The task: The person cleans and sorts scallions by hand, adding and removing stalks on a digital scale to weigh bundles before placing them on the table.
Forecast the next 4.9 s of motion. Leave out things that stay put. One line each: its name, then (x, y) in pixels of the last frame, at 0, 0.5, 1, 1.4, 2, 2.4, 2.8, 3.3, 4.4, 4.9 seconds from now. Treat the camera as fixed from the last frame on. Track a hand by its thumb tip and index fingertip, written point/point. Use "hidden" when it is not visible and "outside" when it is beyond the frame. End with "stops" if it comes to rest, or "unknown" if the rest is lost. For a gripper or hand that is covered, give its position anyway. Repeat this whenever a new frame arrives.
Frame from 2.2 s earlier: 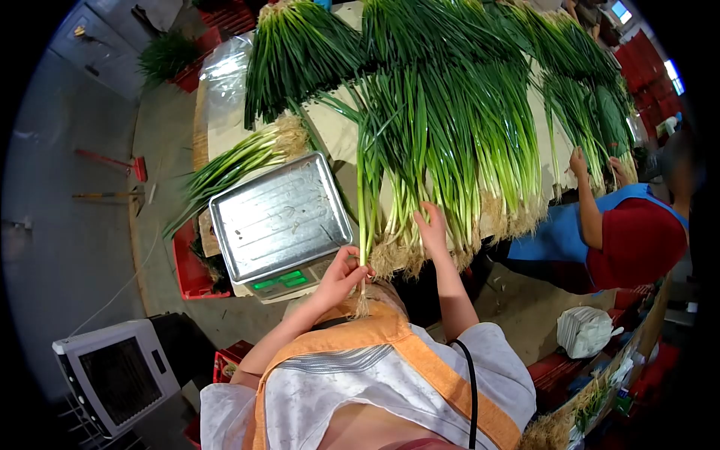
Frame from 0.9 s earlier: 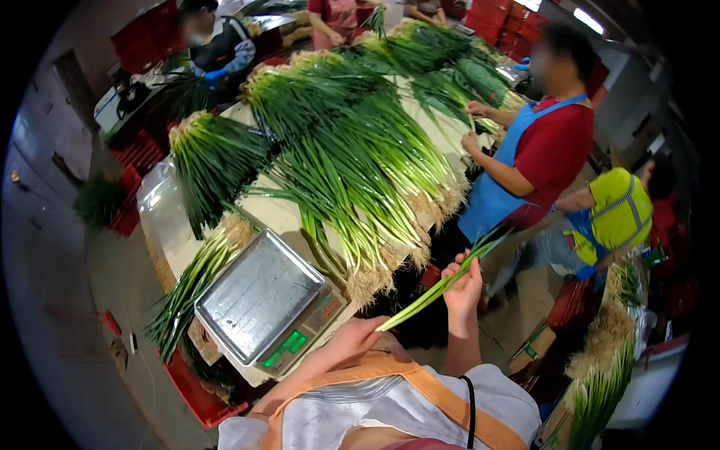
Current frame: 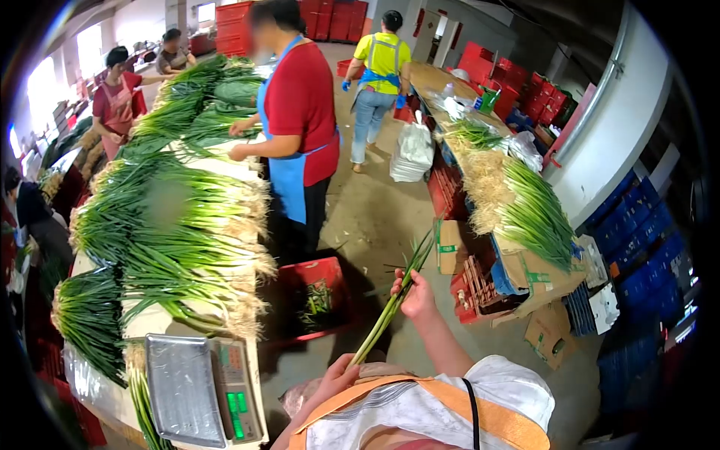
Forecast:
single long scallion: (390, 309) (474, 278) (522, 302) (540, 204) (532, 234) hidden hidden hidden hidden hidden
left hand: (361, 367)/(364, 359) (455, 297)/(453, 290) (499, 273)/(500, 271) (514, 193)/(514, 192) (414, 216)/(407, 212) (440, 275)/(432, 263) (413, 317)/(409, 325) (380, 380)/(366, 382) outside (234, 444)/outside
right hand: (413, 269)/(399, 270) (505, 250)/(494, 245) (567, 264)/(566, 262) (568, 161)/(566, 159) (509, 266)/(509, 267) (475, 292)/(472, 288) (456, 336)/(453, 340) (434, 322)/(431, 320) (249, 349)/(242, 342) (234, 348)/(227, 340)

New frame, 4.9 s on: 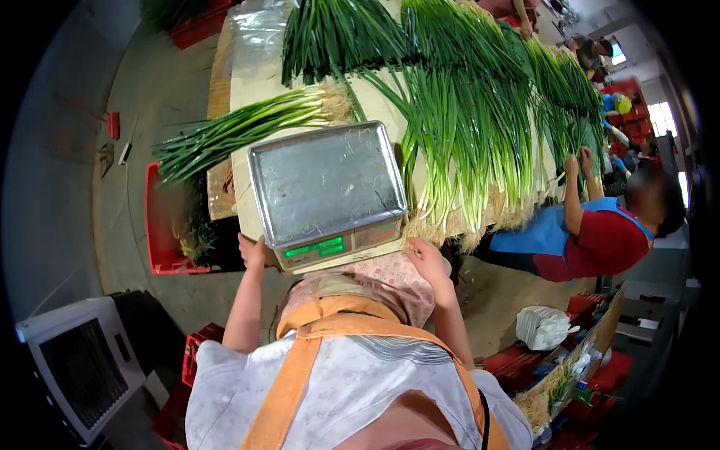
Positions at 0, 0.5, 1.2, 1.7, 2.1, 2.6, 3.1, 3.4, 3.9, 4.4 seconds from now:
bundle of scallions: hidden (441, 147) (450, 154) (445, 150) (454, 155) (451, 160) (415, 150) (412, 148) (406, 148) (451, 161)
left hand: (265, 235)/(239, 232) (258, 240)/(236, 233) (258, 239)/(236, 233) (259, 238)/(236, 233) (259, 238)/(234, 234) (264, 238)/(235, 233) (265, 238)/(236, 233) (263, 238)/(235, 233) (262, 238)/(236, 234) (249, 232)/(235, 224)
right hand: (408, 251)/(412, 239) (423, 192)/(453, 182) (429, 208)/(456, 184) (424, 199)/(448, 179) (447, 199)/(442, 188) (445, 196)/(436, 190) (414, 202)/(426, 187) (415, 203)/(425, 186) (412, 210)/(421, 190) (448, 201)/(450, 188)

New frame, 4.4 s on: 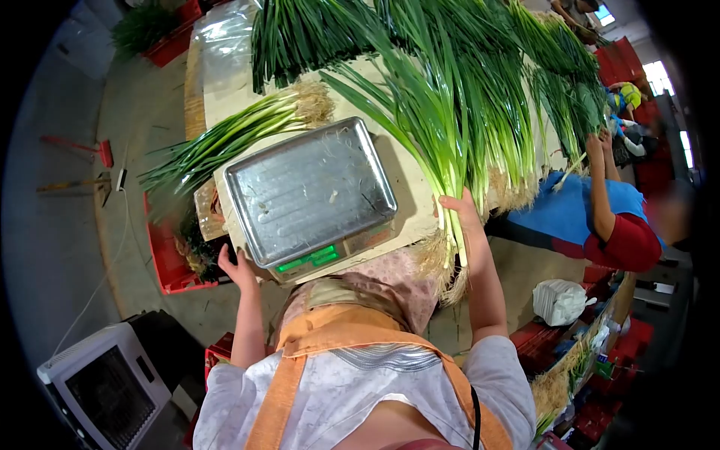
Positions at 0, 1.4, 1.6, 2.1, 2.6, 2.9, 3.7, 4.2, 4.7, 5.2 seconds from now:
bundle of scallions: (439, 152) (266, 201) (265, 204) (275, 208) (273, 209) (273, 209) (273, 209) (273, 209) (273, 209) (262, 212)
single thin scallion: hidden hidden hidden hidden hidden hidden hidden (302, 186) (335, 145) (290, 166)
left hand: (240, 251)/(226, 245) (307, 214)/(310, 175) (308, 220)/(306, 194) (310, 226)/(318, 174) (316, 241)/(301, 184) (284, 272)/(237, 248) (259, 293)/(215, 284) (258, 290)/(217, 279) (270, 275)/(235, 258) (319, 216)/(323, 206)
right hand: (439, 200)/(441, 182) (349, 210)/(337, 185) (354, 205)/(355, 173) (407, 166)/(397, 161) (436, 176)/(441, 166) (447, 190)/(458, 167) (435, 173)/(435, 166) (381, 168)/(376, 166) (389, 185)/(392, 179) (385, 198)/(385, 194)

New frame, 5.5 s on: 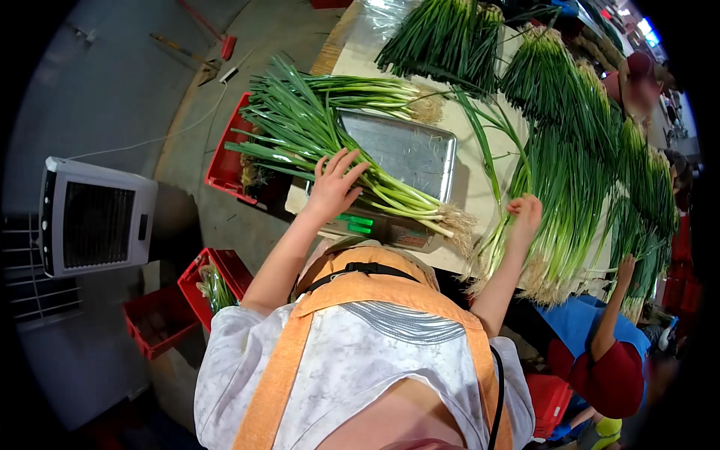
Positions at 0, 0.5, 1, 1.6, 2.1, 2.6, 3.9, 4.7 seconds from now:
bundle of scallions: (338, 152) (341, 160) (341, 160) (341, 160) (332, 158) (343, 158) (350, 110) (333, 89)
left hand: (357, 187)/(366, 164) (330, 182)/(328, 153) (335, 179)/(337, 156) (325, 185)/(324, 163) (380, 215)/(389, 176) (382, 187)/(395, 159) (356, 126)/(374, 93) (357, 90)/(345, 63)
right hand: (527, 197)/(522, 195) (485, 220)/(493, 212) (456, 223)/(460, 217) (464, 228)/(471, 210) (429, 226)/(440, 194) (435, 201)/(447, 171) (462, 226)/(481, 222) (445, 220)/(480, 220)

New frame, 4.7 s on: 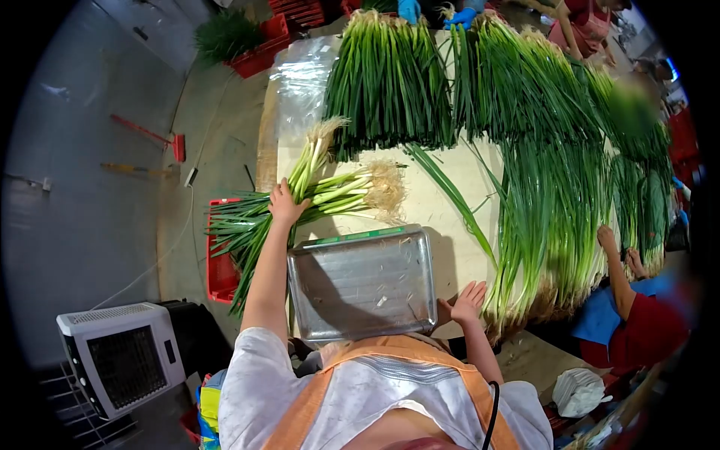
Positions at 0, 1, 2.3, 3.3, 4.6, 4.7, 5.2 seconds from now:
bundle of scallions: (283, 208) (314, 254) stops
bundle of scallions: hidden (524, 252) (517, 244) (524, 244) (336, 272) (327, 273) (327, 270)
left hand: (307, 203)/(283, 178) (287, 302)/(270, 290) (303, 359)/(298, 351) (304, 362)/(301, 356) (388, 322)/(389, 295) (386, 323)/(384, 293) (362, 338)/(352, 310)
right hand: (440, 300)/(476, 283) (449, 304)/(477, 285) (519, 292)/(533, 284) (518, 302)/(531, 285) (485, 287)/(479, 274) (465, 295)/(459, 276) (495, 306)/(503, 296)

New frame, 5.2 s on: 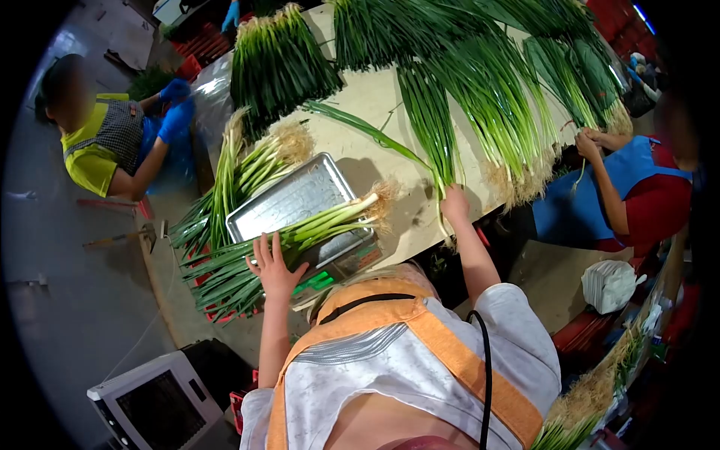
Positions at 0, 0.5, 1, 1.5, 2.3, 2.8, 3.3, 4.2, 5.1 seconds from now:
small bunch of scallions: (436, 135) (439, 136) (440, 134) (447, 153) (342, 169) (270, 246) hidden hidden hidden
left hand: (304, 266)/(275, 234) (287, 279)/(256, 264) (287, 282)/(267, 268) (286, 286)/(268, 272) (287, 290)/(268, 277) (273, 304)/(250, 295) (248, 300)/(226, 292) (303, 242)/(295, 224) (313, 242)/(312, 209)
right hand: (442, 202)/(447, 191) (446, 193)/(453, 185) (444, 196)/(452, 189) (457, 175)/(464, 165) (355, 211)/(345, 196) (325, 223)/(315, 208) (369, 188)/(364, 178) (373, 204)/(370, 183) (423, 194)/(411, 188)

